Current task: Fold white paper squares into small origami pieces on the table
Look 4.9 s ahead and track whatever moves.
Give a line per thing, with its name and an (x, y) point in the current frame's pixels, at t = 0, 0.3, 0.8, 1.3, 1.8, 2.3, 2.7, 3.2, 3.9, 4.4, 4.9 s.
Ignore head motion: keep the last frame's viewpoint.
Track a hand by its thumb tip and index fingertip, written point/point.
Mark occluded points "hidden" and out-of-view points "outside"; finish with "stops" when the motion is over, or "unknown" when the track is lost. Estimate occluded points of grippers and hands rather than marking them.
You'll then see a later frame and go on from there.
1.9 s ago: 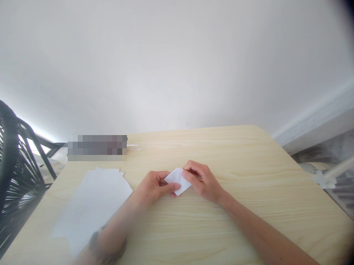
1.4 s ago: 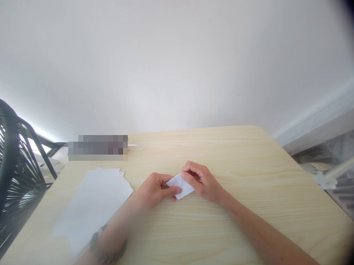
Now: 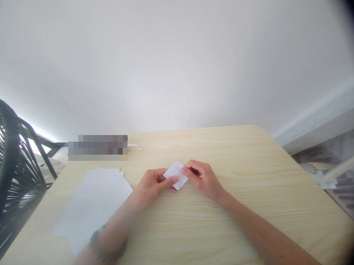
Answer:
folded white origami paper: (176, 176) (176, 177) (178, 181) (176, 187) (176, 175) (176, 173) (174, 174) (177, 174) (179, 173) (177, 168) (176, 171)
left hand: (178, 178)/(181, 181) (179, 179)/(181, 181) (176, 174)/(182, 178) (176, 174)/(177, 179) (171, 171)/(172, 168) (171, 176)/(175, 167) (175, 180)/(175, 168) (177, 182)/(175, 168) (172, 174)/(177, 168) (171, 172)/(176, 165) (175, 174)/(176, 171)
right hand: (184, 170)/(186, 178) (183, 171)/(187, 180) (182, 174)/(187, 184) (179, 181)/(183, 188) (183, 170)/(183, 175) (183, 171)/(179, 167) (183, 171)/(177, 166) (182, 179)/(176, 165) (186, 168)/(183, 171) (189, 169)/(184, 166) (187, 169)/(183, 171)

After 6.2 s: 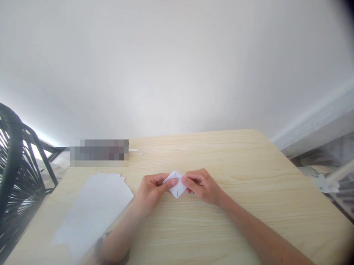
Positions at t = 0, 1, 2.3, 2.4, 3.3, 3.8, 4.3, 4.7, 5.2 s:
folded white origami paper: (176, 184) (176, 190) (173, 177) (175, 179) (176, 172) (177, 174) (173, 175) (174, 175) (177, 173)
left hand: (177, 182)/(182, 179) (177, 182)/(181, 185) (171, 172)/(171, 172) (172, 173)/(174, 175) (175, 179)/(174, 176) (175, 180)/(177, 180) (178, 182)/(179, 179) (176, 180)/(177, 178) (171, 173)/(174, 173)
right hand: (183, 181)/(190, 194) (182, 188)/(195, 196) (183, 179)/(188, 187) (184, 178)/(188, 185) (183, 177)/(183, 182) (185, 176)/(184, 180) (185, 176)/(182, 181) (185, 175)/(183, 181) (188, 172)/(185, 172)

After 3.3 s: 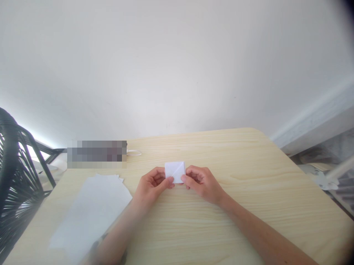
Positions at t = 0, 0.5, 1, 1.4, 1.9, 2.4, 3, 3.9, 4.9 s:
left hand: (174, 179)/(173, 176) (174, 180)/(176, 181) (177, 182)/(178, 179) (175, 180)/(176, 178) (170, 174)/(173, 173) (165, 178)/(173, 175) (170, 179)/(175, 172) (174, 177)/(175, 175) (175, 180)/(175, 182)
right hand: (183, 178)/(183, 182) (184, 176)/(183, 180) (184, 176)/(182, 182) (184, 175)/(183, 181) (187, 172)/(185, 173) (185, 178)/(179, 175) (186, 174)/(181, 175) (186, 172)/(186, 175) (181, 180)/(184, 188)

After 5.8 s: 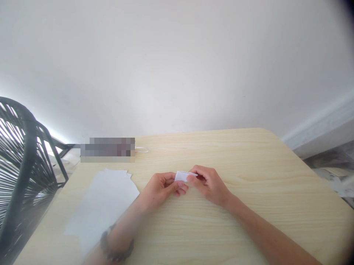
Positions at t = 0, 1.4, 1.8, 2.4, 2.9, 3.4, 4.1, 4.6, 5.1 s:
folded white origami paper: (184, 177) (181, 184) (181, 181) (179, 185) (180, 183) (184, 176) (184, 180) (182, 176) (182, 178)
left hand: (184, 183)/(189, 184) (185, 182)/(188, 188) (184, 180)/(187, 183) (180, 177)/(184, 190) (179, 177)/(184, 183) (182, 178)/(186, 176) (184, 179)/(187, 180) (180, 174)/(179, 174) (181, 175)/(181, 176)
right hand: (189, 176)/(193, 184) (189, 180)/(195, 194) (190, 179)/(195, 193) (189, 180)/(195, 193) (189, 178)/(195, 192) (192, 172)/(199, 185) (190, 175)/(200, 187) (189, 182)/(190, 186) (190, 183)/(189, 186)

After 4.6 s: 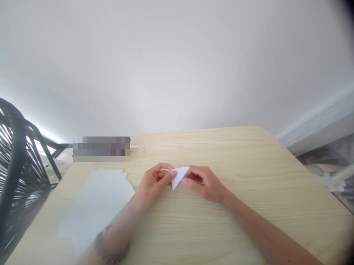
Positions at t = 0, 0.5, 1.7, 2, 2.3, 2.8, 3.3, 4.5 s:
folded white origami paper: (179, 175) (178, 177) (180, 182) (178, 179) (178, 180) (179, 178) (179, 177) (181, 181)
left hand: (176, 173)/(175, 173) (177, 174)/(177, 175) (181, 179)/(185, 177) (178, 178)/(179, 172) (179, 179)/(181, 172) (177, 176)/(178, 173) (177, 173)/(178, 173) (182, 179)/(182, 181)
right hand: (185, 181)/(186, 184) (186, 182)/(186, 184) (182, 181)/(186, 182) (187, 179)/(184, 176) (185, 180)/(182, 177) (186, 178)/(182, 178) (186, 174)/(186, 180) (185, 174)/(186, 180)

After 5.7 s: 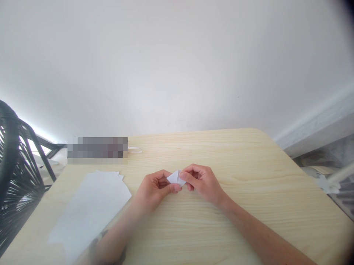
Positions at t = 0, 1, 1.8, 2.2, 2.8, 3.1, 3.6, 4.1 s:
left hand: (181, 187)/(178, 184) (176, 180)/(174, 174) (174, 176)/(174, 171) (178, 180)/(178, 181) (177, 178)/(177, 179) (177, 178)/(177, 178) (172, 172)/(173, 173) (164, 170)/(168, 167)
right hand: (182, 175)/(180, 179) (183, 175)/(180, 176) (183, 174)/(181, 178) (182, 179)/(179, 180) (183, 177)/(180, 181) (183, 177)/(179, 181) (186, 173)/(183, 174) (192, 169)/(186, 168)

